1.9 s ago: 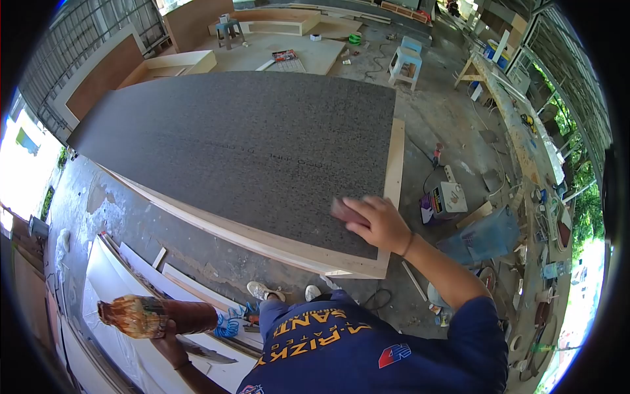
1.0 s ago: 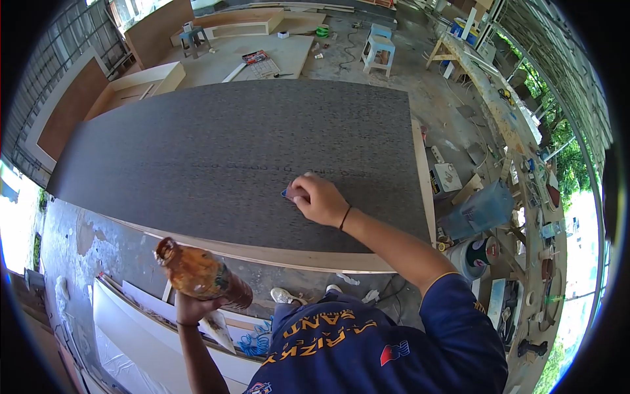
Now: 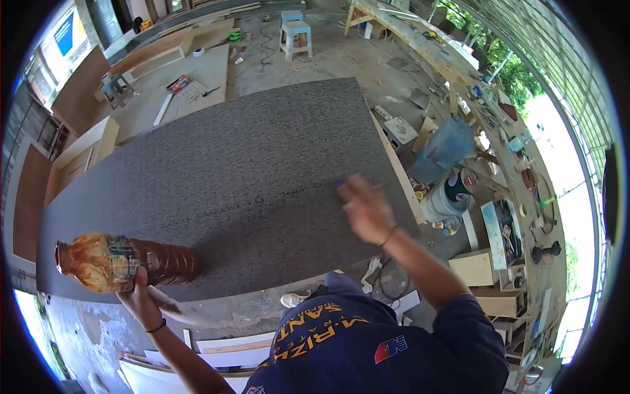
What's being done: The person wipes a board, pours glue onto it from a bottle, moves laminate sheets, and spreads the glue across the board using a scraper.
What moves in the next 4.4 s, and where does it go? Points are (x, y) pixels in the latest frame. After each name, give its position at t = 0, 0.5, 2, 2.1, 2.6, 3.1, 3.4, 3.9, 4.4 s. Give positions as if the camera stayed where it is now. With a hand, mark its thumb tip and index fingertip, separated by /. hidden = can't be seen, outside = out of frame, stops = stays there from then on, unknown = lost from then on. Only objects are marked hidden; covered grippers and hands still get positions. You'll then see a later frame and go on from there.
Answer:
plastic bottle of brown glue: (128, 264) (129, 247) (70, 298) (69, 307) outside outside (99, 381) (79, 360) (59, 345)
small reddish sanding pad: (344, 185) (215, 184) hidden hidden (93, 336) (64, 270) (55, 238) (39, 260) (31, 274)
white glue-stained scraper: (175, 308) (182, 300) (113, 331) (107, 333) outside outside (115, 381) (92, 361) (69, 351)
left hand: (139, 268)/(126, 259) (153, 256)/(135, 245) (71, 304)/(69, 298) (70, 313)/(68, 306) outside outside (95, 380)/(99, 383) (78, 359)/(81, 359) (58, 341)/(59, 343)
right hand: (351, 205)/(348, 188) (226, 201)/(219, 190) (428, 169)/(436, 156) (352, 155)/(362, 137) (104, 334)/(96, 330) (191, 137)/(205, 125) (64, 256)/(62, 245) (111, 154)/(117, 142) (36, 278)/(35, 277)

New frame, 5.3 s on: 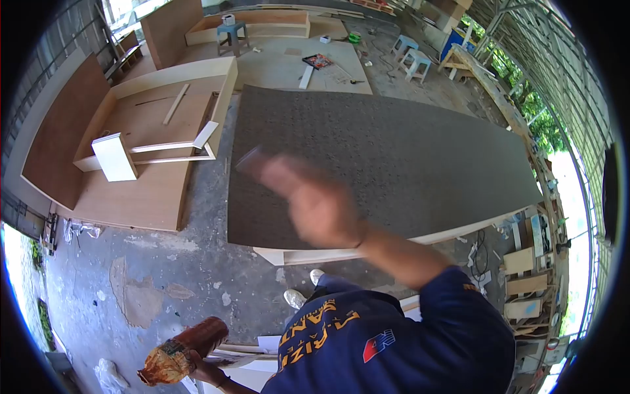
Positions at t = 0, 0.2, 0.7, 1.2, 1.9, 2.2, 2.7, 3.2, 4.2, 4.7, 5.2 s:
plastic bottle of brown glue: (185, 353) (191, 363) (205, 376) (214, 387) (192, 369) (223, 341) (255, 326) (253, 195) (303, 121) (429, 101) (437, 96)
small reddish sanding pad: (256, 163) (436, 139) (315, 97) (181, 294) (245, 297) (257, 297) (269, 296) stops
white glue-stained scraper: (231, 361) (235, 369) (247, 374) (261, 380) (263, 378) (325, 353) (429, 245) (477, 233) (485, 239) (498, 245) (500, 250)
left hand: (189, 352)/(180, 348) (193, 362)/(184, 361) (208, 376)/(201, 374) (224, 379)/(207, 383) (220, 376)/(194, 367) (302, 350)/(258, 341) (377, 342)/(305, 331) (369, 222)/(312, 174) (367, 133)/(344, 108) (453, 112)/(447, 96) (461, 108)/(456, 94)
right hand: (296, 193)/(276, 172) (434, 153)/(433, 135) (309, 109)/(305, 101) (184, 283)/(175, 290) outside/(273, 378) (344, 343)/(326, 338) (433, 253)/(418, 220) (500, 228)/(468, 213) (492, 245)/(491, 236) (510, 249)/(502, 238) (513, 254)/(504, 243)

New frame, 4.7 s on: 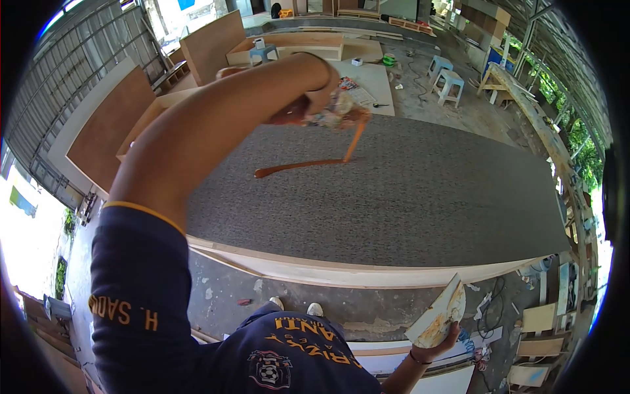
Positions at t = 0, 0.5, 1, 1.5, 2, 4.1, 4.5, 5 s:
plastic bottle of brown glue: (313, 110) (323, 103) (196, 130) (195, 145) (145, 172) (217, 318) stops
white glue-stained scraper: (439, 314) (440, 322) (415, 257) (322, 98) (243, 152) hidden (307, 190) (273, 181)
left hand: (307, 117)/(311, 99) (328, 108)/(327, 92) (181, 141)/(184, 118) (187, 163)/(186, 134) (132, 185)/(124, 162) (218, 328)/(218, 332) (207, 313)/(207, 310) (207, 287)/(208, 279)
right hand: (457, 326)/(454, 305) (458, 334)/(456, 313) (427, 274)/(433, 252) (336, 117)/(334, 101) (264, 149)/(255, 144) (349, 180)/(347, 170) (316, 205)/(310, 196) (283, 209)/(287, 179)

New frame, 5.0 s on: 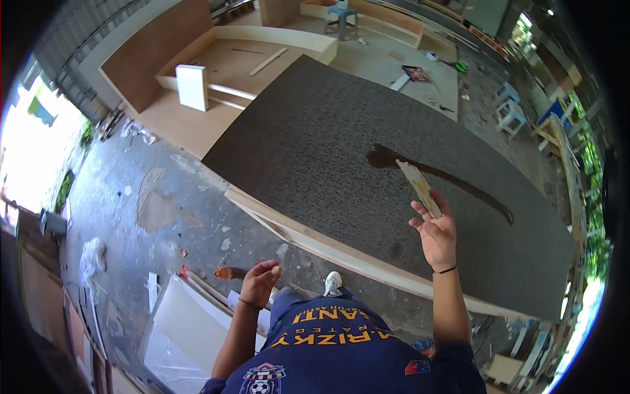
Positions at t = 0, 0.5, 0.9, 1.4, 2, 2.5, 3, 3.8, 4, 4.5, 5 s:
white glue-stained scraper: (418, 187) (429, 189) (465, 175) (443, 195) (461, 203) (433, 184) (390, 149) (266, 59) (336, 100) (297, 50) (321, 70)
left hand: (271, 269)/(272, 259) (310, 317)/(316, 312) (276, 295)/(268, 281) (253, 123)/(234, 120) (255, 143)/(246, 139) (257, 144)/(247, 142) (257, 144)/(248, 141) (257, 147)/(253, 135) unknown
right hand: (427, 225)/(431, 190) (456, 212)/(442, 184) (476, 193)/(460, 176) (460, 201)/(454, 192) (472, 215)/(470, 198) (450, 174)/(446, 169) (398, 143)/(396, 130) (276, 61)/(275, 43) (349, 97)/(340, 81) (304, 52)/(305, 35) (325, 72)/(326, 56)

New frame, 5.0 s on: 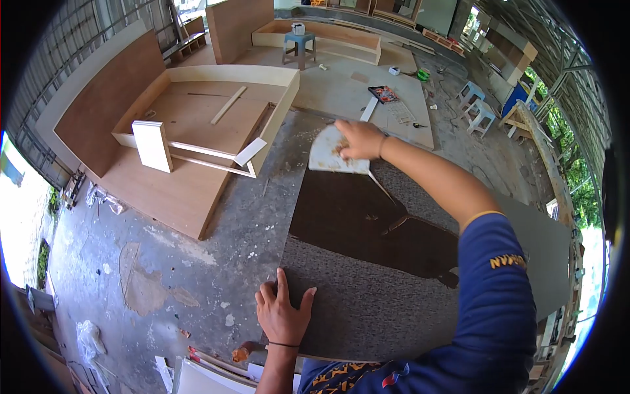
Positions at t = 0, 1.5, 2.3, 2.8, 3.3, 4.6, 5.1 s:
white glue-stained scraper: (337, 152) (377, 115) (398, 138) (439, 205) (471, 277) hidden hidden
right hand: (342, 154)/(341, 129) (383, 116)/(388, 98) (403, 134)/(404, 117) unknown

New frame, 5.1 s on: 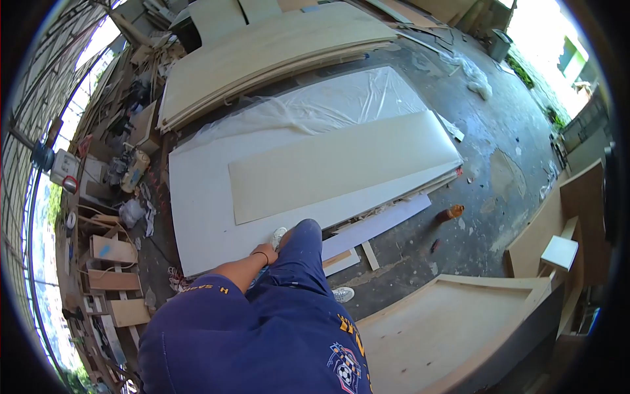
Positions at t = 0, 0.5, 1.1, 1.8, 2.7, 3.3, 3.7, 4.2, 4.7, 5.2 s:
wide cream laminate sheet: (217, 18) (217, 18) (217, 18) (217, 18) (217, 18) (217, 18) (217, 18) (226, 28) (224, 20) (222, 11)

